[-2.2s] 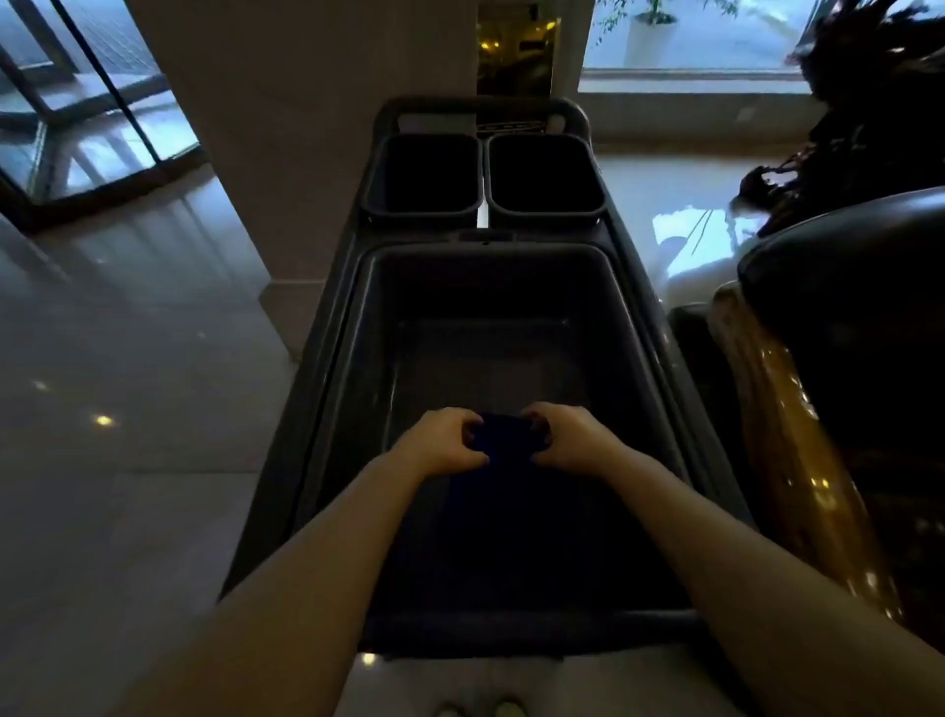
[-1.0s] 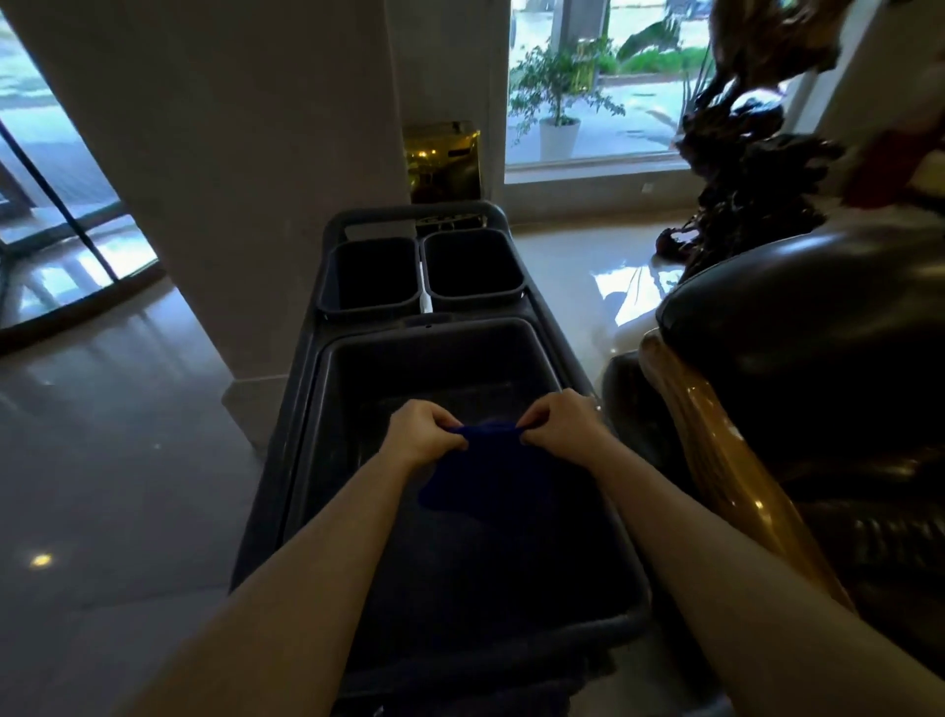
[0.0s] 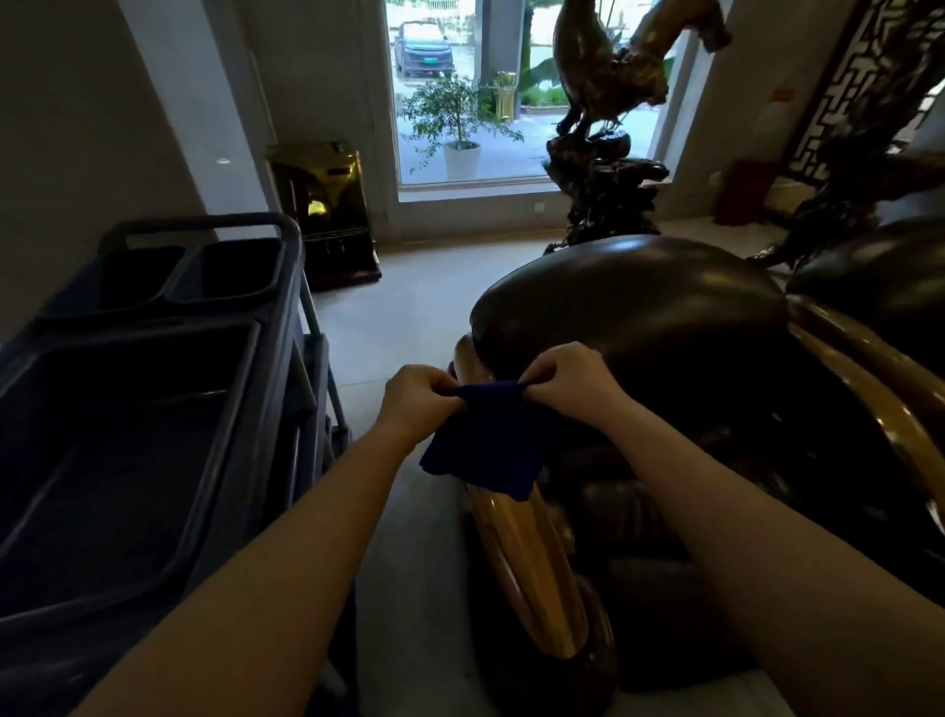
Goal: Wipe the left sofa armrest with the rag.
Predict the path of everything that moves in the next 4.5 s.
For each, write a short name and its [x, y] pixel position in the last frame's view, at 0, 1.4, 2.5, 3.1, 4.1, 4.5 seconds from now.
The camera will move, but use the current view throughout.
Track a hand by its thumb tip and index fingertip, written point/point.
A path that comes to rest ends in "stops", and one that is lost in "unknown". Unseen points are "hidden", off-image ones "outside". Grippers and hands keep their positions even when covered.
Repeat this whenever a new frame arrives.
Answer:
dark blue rag: [492, 436] [502, 449] [480, 379] [483, 378] [538, 318] [654, 342]
left hand: [463, 400]/[466, 394] [504, 460]/[493, 439] [477, 376]/[468, 360] [473, 376]/[472, 362] [525, 303]/[526, 299] [643, 325]/[646, 321]
right hand: [525, 392]/[518, 387] [511, 456]/[516, 435] [482, 375]/[485, 358] [491, 376]/[491, 365] [554, 306]/[554, 302] [675, 330]/[674, 325]

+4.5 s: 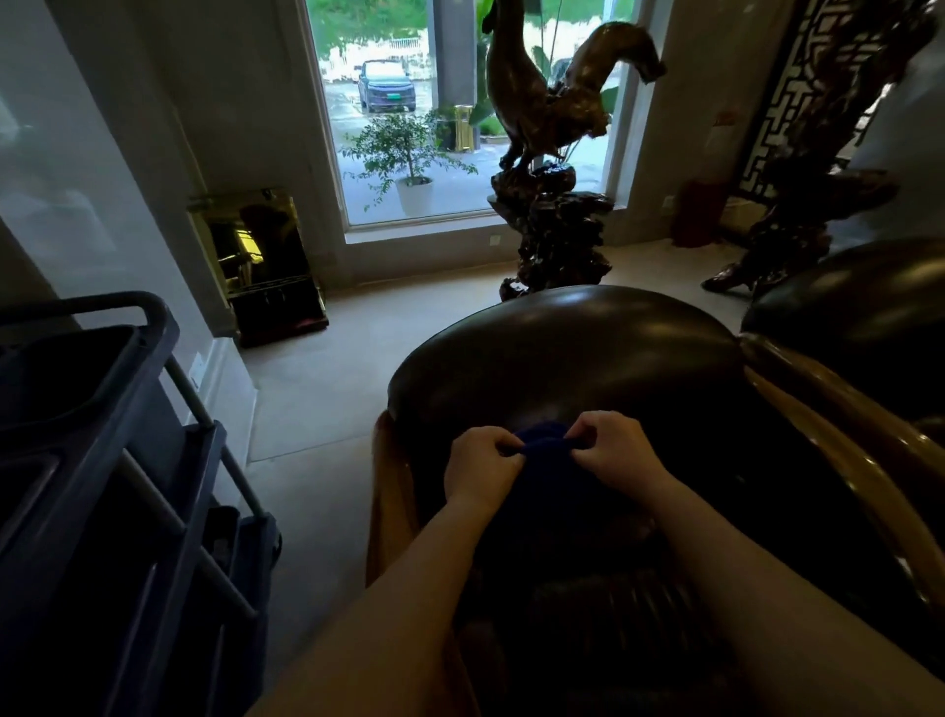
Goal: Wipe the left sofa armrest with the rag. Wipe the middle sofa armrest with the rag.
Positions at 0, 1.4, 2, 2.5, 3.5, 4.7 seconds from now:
dark blue rag: [546, 476] outside outside [909, 479] [832, 443] [764, 383]
left hand: [530, 455]/[534, 447] outside outside [881, 468]/[874, 459] [817, 440]/[795, 425] [753, 378]/[744, 368]
right hand: [574, 454]/[572, 449] outside outside [899, 463]/[900, 456] [828, 437]/[826, 415] [762, 369]/[763, 353]

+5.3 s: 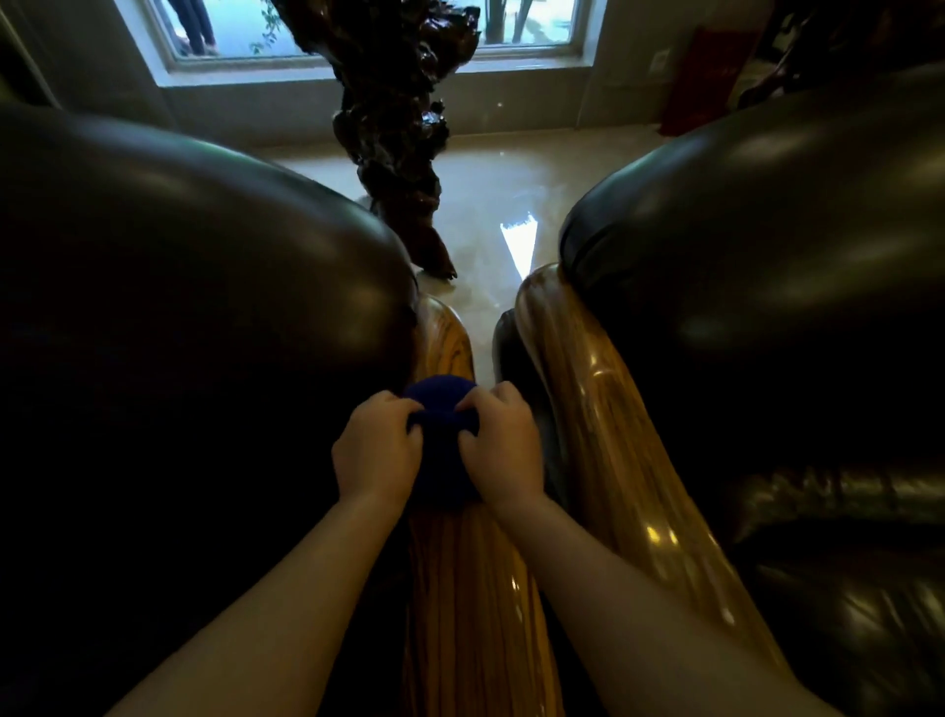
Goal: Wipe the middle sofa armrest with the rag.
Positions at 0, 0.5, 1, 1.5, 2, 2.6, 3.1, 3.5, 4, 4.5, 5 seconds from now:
dark blue rag: [443, 441] [501, 437] hidden hidden hidden outside outside outside [732, 659] [642, 487] [626, 443]
left hand: [413, 415]/[419, 401] [426, 333]/[443, 306] unknown
right hand: [465, 424]/[458, 404] [552, 355]/[522, 323] unknown

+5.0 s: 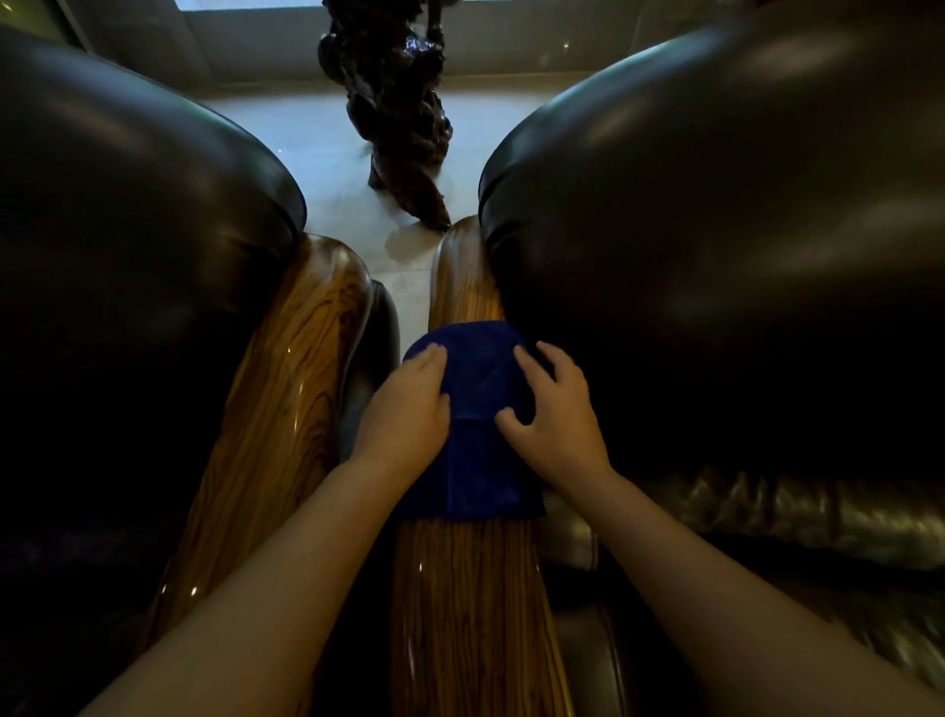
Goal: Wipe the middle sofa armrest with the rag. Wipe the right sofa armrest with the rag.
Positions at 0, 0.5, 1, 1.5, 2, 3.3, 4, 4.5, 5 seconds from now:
dark blue rag: [475, 423] [476, 470] [551, 409] hidden hidden outside outside outside outside
left hand: [442, 386]/[443, 341] [446, 403]/[449, 389] [398, 307]/[410, 256] unknown
right hand: [500, 402]/[524, 338] [514, 413]/[506, 398] [800, 262]/[748, 236] unknown

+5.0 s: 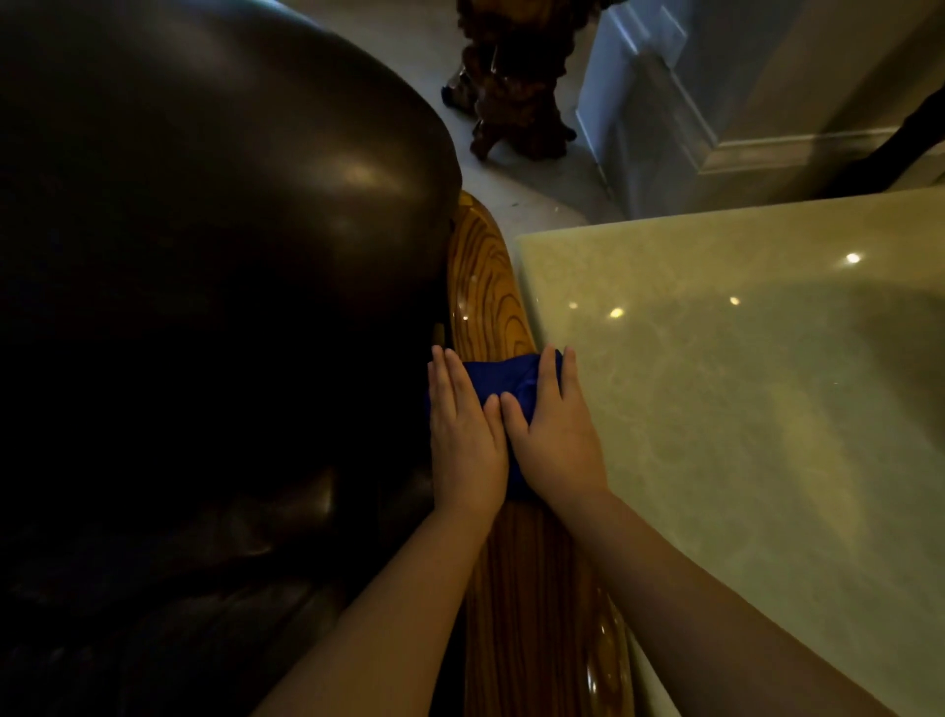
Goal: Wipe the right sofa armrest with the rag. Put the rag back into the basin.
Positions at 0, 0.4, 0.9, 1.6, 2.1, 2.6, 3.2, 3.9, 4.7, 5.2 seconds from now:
dark blue rag: [502, 414] [493, 325] [502, 346] [545, 366] hidden hidden hidden hidden hidden hidden
left hand: [494, 390]/[446, 345] [477, 309]/[436, 267] [461, 322]/[459, 284] [467, 290]/[481, 276] unknown
right hand: [501, 388]/[551, 336] [490, 303]/[526, 269] [528, 328]/[522, 298] [637, 281]/[611, 272] unknown

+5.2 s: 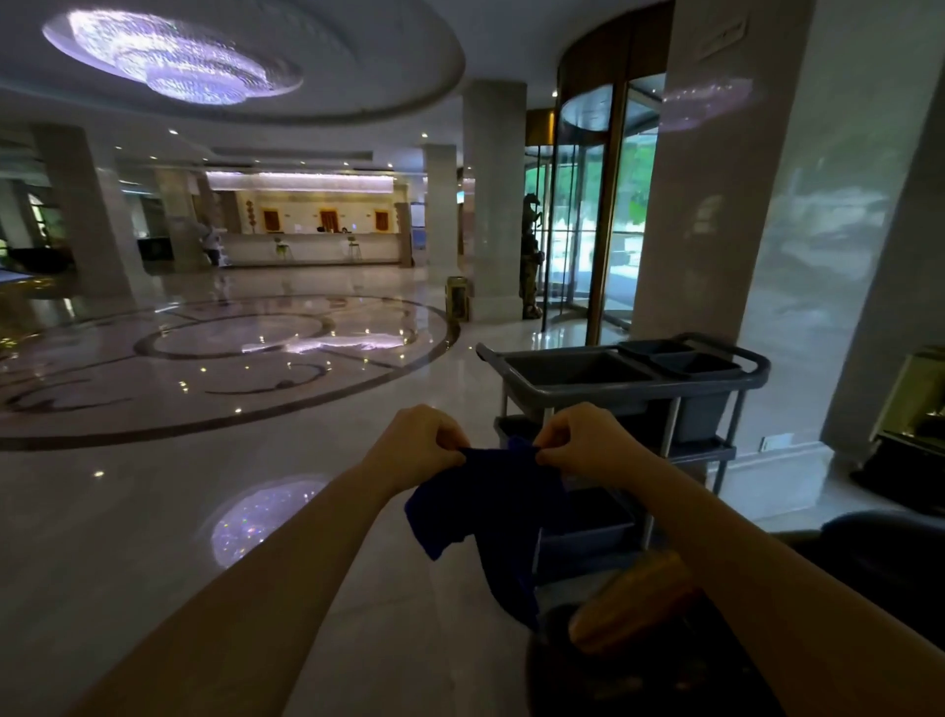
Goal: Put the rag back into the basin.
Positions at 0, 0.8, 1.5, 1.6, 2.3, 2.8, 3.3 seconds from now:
dark blue rag: [493, 507] [479, 354] [533, 319] [540, 317] [565, 353] [564, 389] [566, 387]
left hand: [462, 458]/[469, 455] [470, 330]/[474, 327] [529, 299]/[533, 299] [537, 299]/[541, 299] [568, 341]/[571, 342] [566, 381]/[569, 381] [571, 378]/[576, 378]
right hand: [535, 459]/[533, 457] [505, 333]/[502, 333] [553, 303]/[551, 303] [560, 303]/[559, 303] [582, 350]/[583, 350] [578, 389]/[579, 389] [581, 388]/[579, 387]

